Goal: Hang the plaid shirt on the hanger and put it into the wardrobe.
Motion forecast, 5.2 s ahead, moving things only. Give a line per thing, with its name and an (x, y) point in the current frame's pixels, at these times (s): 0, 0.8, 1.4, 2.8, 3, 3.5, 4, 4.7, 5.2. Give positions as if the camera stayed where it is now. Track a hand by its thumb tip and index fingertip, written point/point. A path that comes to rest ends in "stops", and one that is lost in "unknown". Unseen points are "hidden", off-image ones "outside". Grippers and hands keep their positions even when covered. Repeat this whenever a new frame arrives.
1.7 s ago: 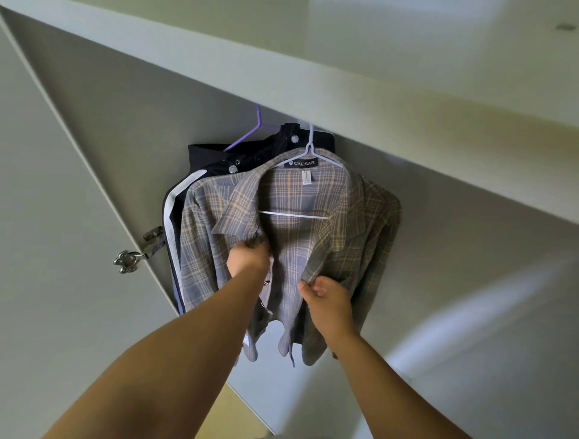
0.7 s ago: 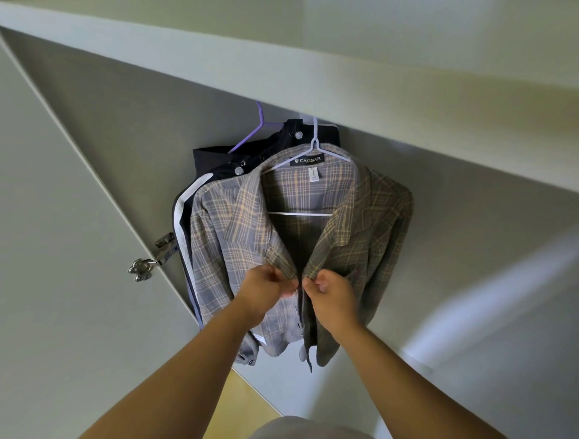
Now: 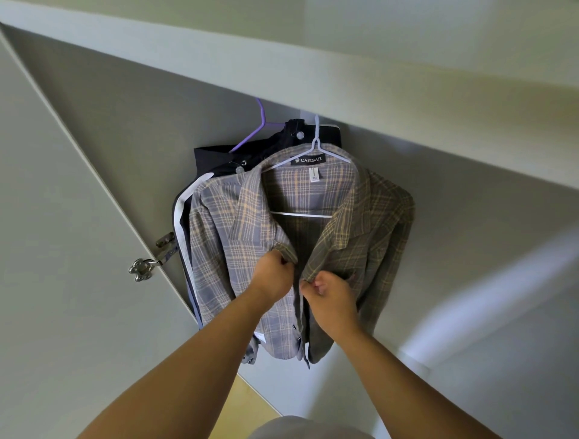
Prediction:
left hand: (285, 265)/(289, 270) (290, 275)/(290, 273) (295, 272)/(290, 272) (297, 270)/(297, 270) (296, 270)/(297, 271) (292, 264)/(293, 273) (293, 284)/(298, 273) (305, 312)/(293, 301) (289, 309)/(277, 309)
right hand: (303, 280)/(317, 297) (301, 279)/(312, 296) (300, 283)/(301, 284) (301, 275)/(305, 281) (307, 272)/(303, 281) (311, 267)/(305, 278) (312, 287)/(308, 280) (304, 308)/(296, 300) (312, 305)/(311, 308)

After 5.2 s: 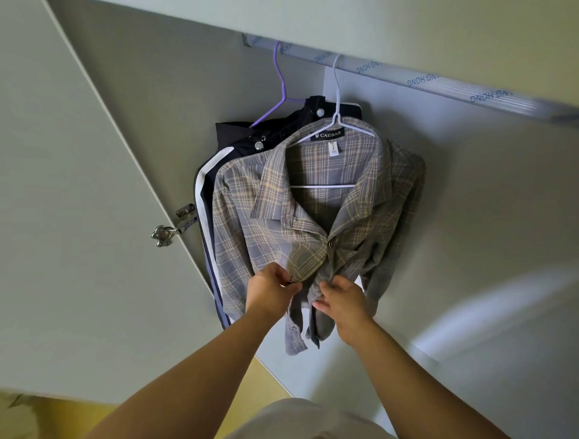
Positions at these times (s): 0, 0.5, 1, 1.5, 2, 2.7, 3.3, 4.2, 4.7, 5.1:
left hand: (298, 284)/(286, 282) (290, 297)/(291, 293) (292, 291)/(292, 292) (296, 293)/(295, 293) (311, 287)/(309, 294) (303, 287)/(303, 290) (300, 283)/(301, 290) (296, 314)/(297, 305) (295, 297)/(289, 294) (298, 293)/(298, 292)
right hand: (320, 283)/(320, 285) (309, 294)/(307, 290) (302, 296)/(301, 296) (304, 304)/(303, 297) (302, 293)/(305, 291) (307, 290)/(306, 294) (305, 294)/(301, 296) (311, 292)/(303, 295) (291, 306)/(298, 302) (301, 296)/(300, 302)

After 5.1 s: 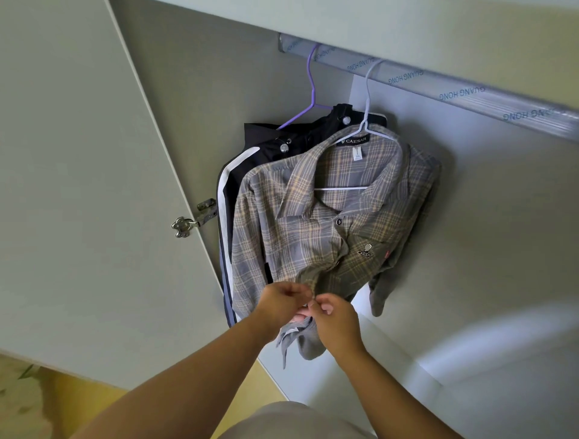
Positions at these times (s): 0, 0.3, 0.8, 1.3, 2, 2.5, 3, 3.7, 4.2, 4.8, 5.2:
left hand: (309, 296)/(309, 295) (294, 291)/(297, 289) (301, 303)/(295, 304) (299, 302)/(299, 302) (304, 303)/(306, 302) (315, 303)/(310, 305) (297, 303)/(301, 303) (302, 332)/(306, 317) (299, 318)/(302, 308) (274, 280)/(269, 290) (276, 292)/(268, 296)
right hand: (312, 300)/(310, 306) (318, 300)/(313, 308) (315, 298)/(314, 313) (314, 301)/(312, 307) (321, 305)/(315, 307) (309, 306)/(313, 308) (307, 305)/(311, 310) (315, 303)/(311, 302) (317, 304)/(316, 309) (316, 308)/(325, 328) (309, 323)/(300, 310)

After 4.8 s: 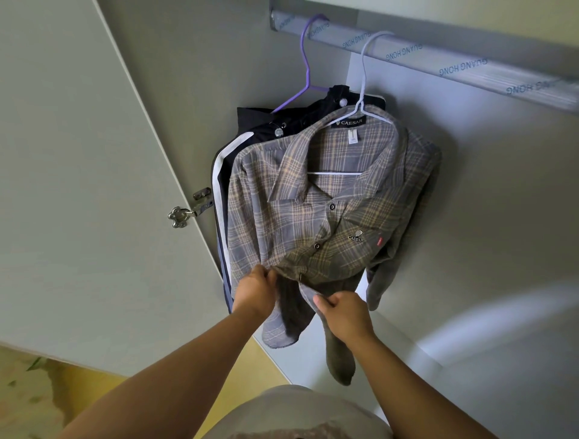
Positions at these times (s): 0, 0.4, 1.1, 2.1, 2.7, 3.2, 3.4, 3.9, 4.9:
left hand: (273, 268)/(268, 278) (275, 280)/(267, 283) (264, 303)/(272, 292) (287, 302)/(291, 292) (297, 306)/(295, 298) (292, 298)/(294, 295) (296, 297)/(296, 295) (306, 293)/(303, 298) (297, 296)/(297, 292)
right hand: (316, 294)/(325, 313) (310, 309)/(300, 296) (310, 299)/(303, 278) (302, 298)/(304, 297) (303, 297)/(305, 293) (310, 294)/(306, 296) (306, 302)/(296, 295) (301, 298)/(303, 294) (306, 300)/(305, 306)

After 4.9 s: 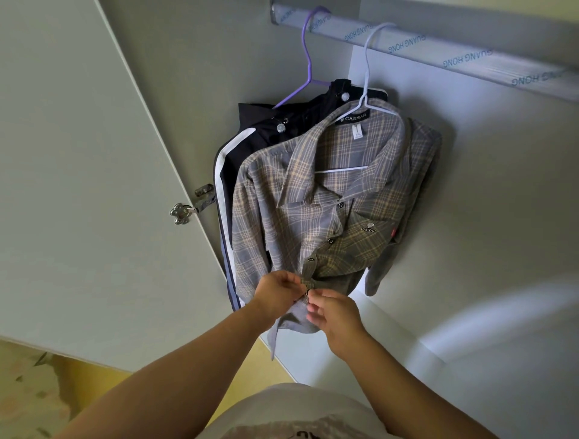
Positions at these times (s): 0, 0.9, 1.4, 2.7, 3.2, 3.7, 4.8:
gray plaid shirt: (329, 217) (330, 209) (323, 210) (332, 206) (339, 208) (349, 214) (354, 227)
left hand: (299, 291)/(299, 288) (270, 175)/(262, 155) (256, 199)/(253, 176) (273, 154)/(281, 140) (389, 163)/(380, 139) (419, 138)/(408, 136) (428, 128)/(410, 141)
right hand: (308, 296)/(307, 302) (307, 162)/(331, 147) (306, 152)/(305, 160) (388, 126)/(384, 122) (431, 155)/(446, 138) (435, 161)/(435, 159) (471, 190)/(461, 189)

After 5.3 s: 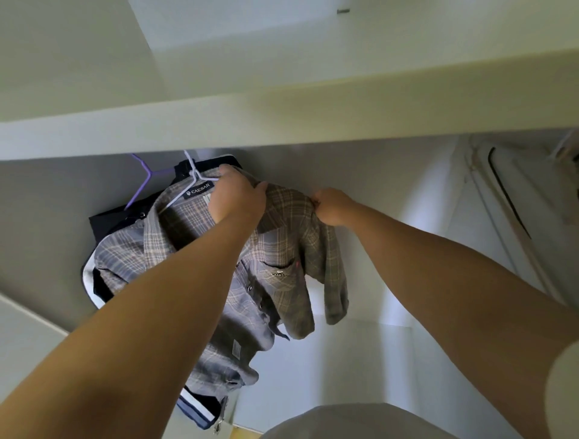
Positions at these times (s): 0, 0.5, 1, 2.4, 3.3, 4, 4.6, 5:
gray plaid shirt: (246, 267) (242, 274) (243, 273) (231, 278) (227, 277) (229, 273) (217, 281) (192, 289)
left hand: (262, 181)/(235, 178) (246, 186)/(226, 178) (201, 182)/(191, 187) (187, 198)/(188, 202) (162, 248)/(157, 257) (161, 257)/(154, 271) (177, 234)/(167, 233) (273, 243)/(272, 245)
right hand: (319, 210)/(316, 217) (322, 211)/(321, 216) (303, 197)/(298, 174) (251, 170)/(250, 172) (250, 173)/(252, 178) (245, 175)/(246, 174) (240, 181)/(247, 173) (308, 221)/(311, 218)

